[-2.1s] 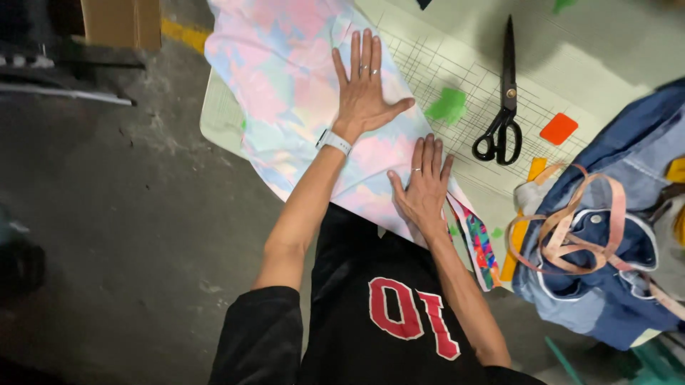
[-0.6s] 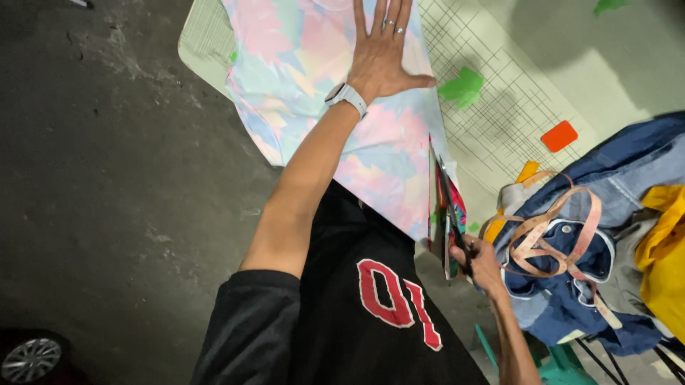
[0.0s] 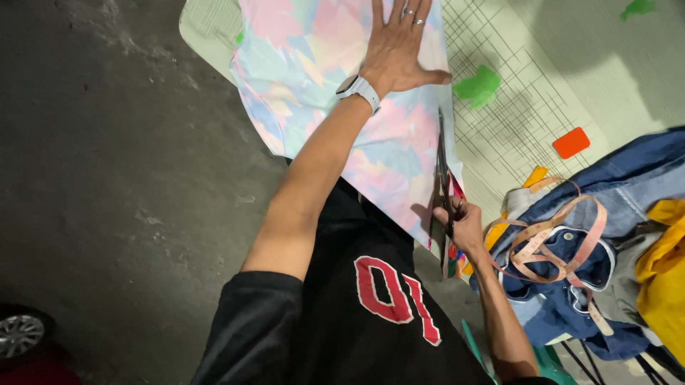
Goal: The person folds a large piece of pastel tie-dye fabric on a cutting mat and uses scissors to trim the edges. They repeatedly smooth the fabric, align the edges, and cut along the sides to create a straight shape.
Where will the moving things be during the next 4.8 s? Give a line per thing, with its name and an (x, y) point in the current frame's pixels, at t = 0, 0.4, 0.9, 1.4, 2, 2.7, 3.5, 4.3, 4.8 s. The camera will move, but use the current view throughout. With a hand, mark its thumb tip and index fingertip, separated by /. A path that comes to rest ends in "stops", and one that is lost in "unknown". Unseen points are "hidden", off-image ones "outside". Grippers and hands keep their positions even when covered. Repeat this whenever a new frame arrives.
pastel tie-dye fabric: (337, 91) (336, 96) (335, 96) (337, 84) (330, 41) (326, 16) (333, 32) (335, 47) (335, 47)
black tailor's scissors: (445, 187) (443, 182) (442, 170) (442, 172) (425, 148) (414, 136) (434, 215) (534, 168) (525, 165)
colorful fabric trim strips: (458, 230) (458, 230) (458, 230) (458, 230) (458, 230) (458, 230) (458, 230) (458, 230) (506, 133)
left hand: (453, 80)/outside (452, 78)/outside (451, 79)/outside (457, 72)/outside (461, 43)/outside (453, 43)/outside (450, 46)/outside (451, 45)/outside (456, 52)/outside
right hand: (434, 208)/(447, 220) (431, 204)/(459, 221) (430, 193)/(446, 209) (427, 195)/(450, 214) (397, 170)/(421, 193) (383, 154)/(396, 187) (419, 221)/(417, 234) (499, 179)/(513, 195) (460, 155)/(490, 141)

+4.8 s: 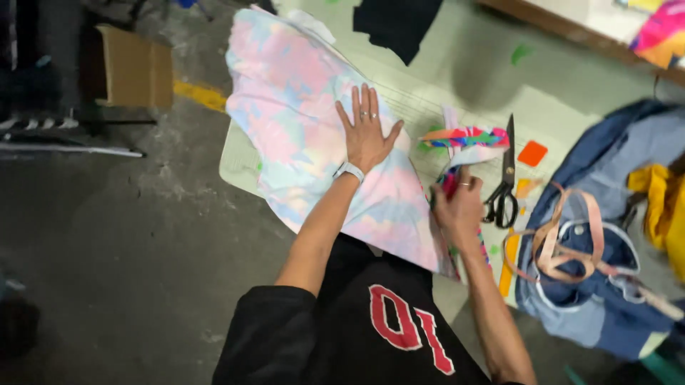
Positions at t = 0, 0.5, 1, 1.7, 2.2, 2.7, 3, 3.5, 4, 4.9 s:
pastel tie-dye fabric: (321, 139) (321, 139) (321, 139) (339, 139) (360, 153) (398, 143) (397, 147) (398, 152) (405, 151) (415, 148)
colorful fabric trim strips: (466, 160) (539, 274) (487, 287) (461, 293) stops
left hand: (404, 121)/(373, 87) (402, 121)/(369, 87) (400, 118)/(368, 84) (251, 141)/(248, 146) (289, 141)/(270, 150) (283, 120)/(279, 138) (287, 144)/(283, 145) (295, 170)/(290, 144) (281, 97)/(278, 107) (298, 105)/(294, 95)
right hand: (443, 188)/(462, 170) (562, 313)/(563, 301) unknown

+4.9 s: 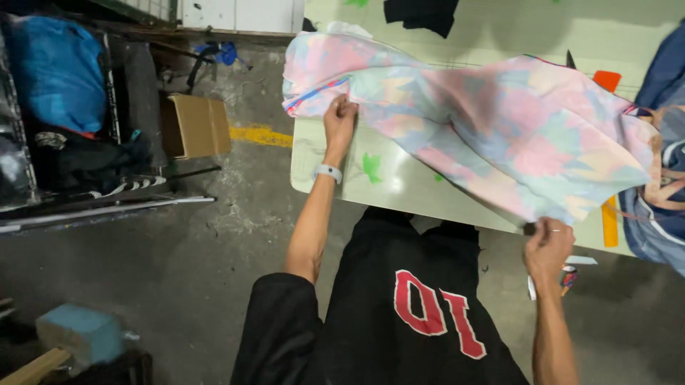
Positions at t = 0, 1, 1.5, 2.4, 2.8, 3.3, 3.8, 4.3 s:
pastel tie-dye fabric: (471, 120) (467, 122) (483, 127) (486, 143) (488, 144) (495, 141) (497, 144) (500, 144)
left hand: (353, 105)/(347, 98) (475, 207)/(481, 204) (526, 217)/(536, 206) (509, 251)/(517, 249) (524, 220)/(526, 216) (556, 201)/(568, 190) (565, 211)/(576, 201) (569, 194)/(572, 192)
right hand: (546, 228)/(544, 223) (543, 238)/(561, 231) (569, 246)/(573, 245) (515, 254)/(517, 260) (523, 257)/(516, 261) (524, 264)/(518, 265) (536, 259)/(531, 261) (543, 272)/(556, 265)

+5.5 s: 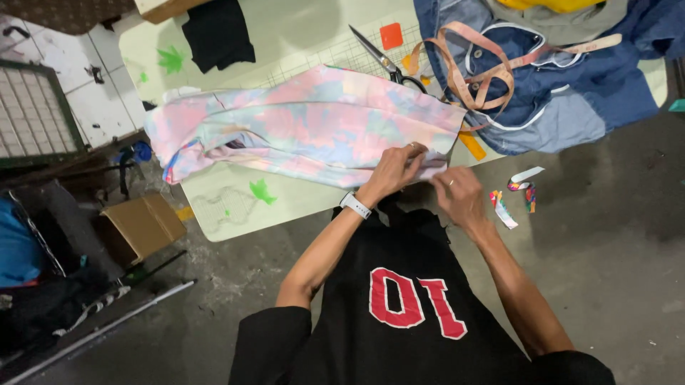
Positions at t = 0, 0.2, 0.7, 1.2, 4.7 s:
pastel tie-dye fabric: (310, 126) (309, 125) (305, 127) (294, 132) (239, 66)
left hand: (423, 158)/(427, 149) (428, 163)/(429, 157) (430, 170)/(436, 161) (343, 169)/(341, 155) (60, 76)/(42, 63)
right hand: (435, 180)/(433, 180) (439, 165)/(434, 163) (438, 162)/(437, 153) (448, 169)/(441, 169) (453, 144)/(450, 146)

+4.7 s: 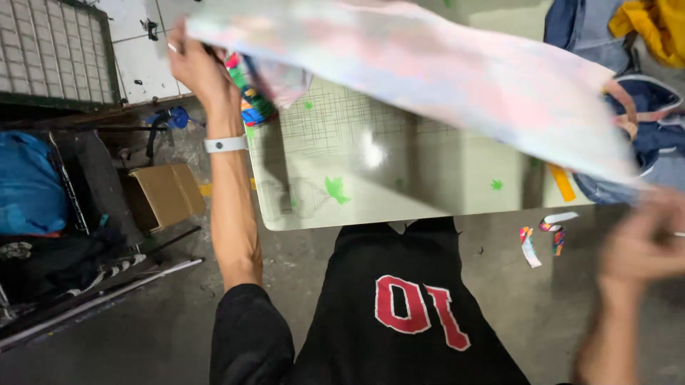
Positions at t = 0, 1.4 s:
pastel tie-dye fabric: (417, 70) (399, 74)
left hand: (200, 35)/(187, 18) (449, 157)/(469, 146)
right hand: (630, 195)/(617, 196) (517, 155)/(515, 155)

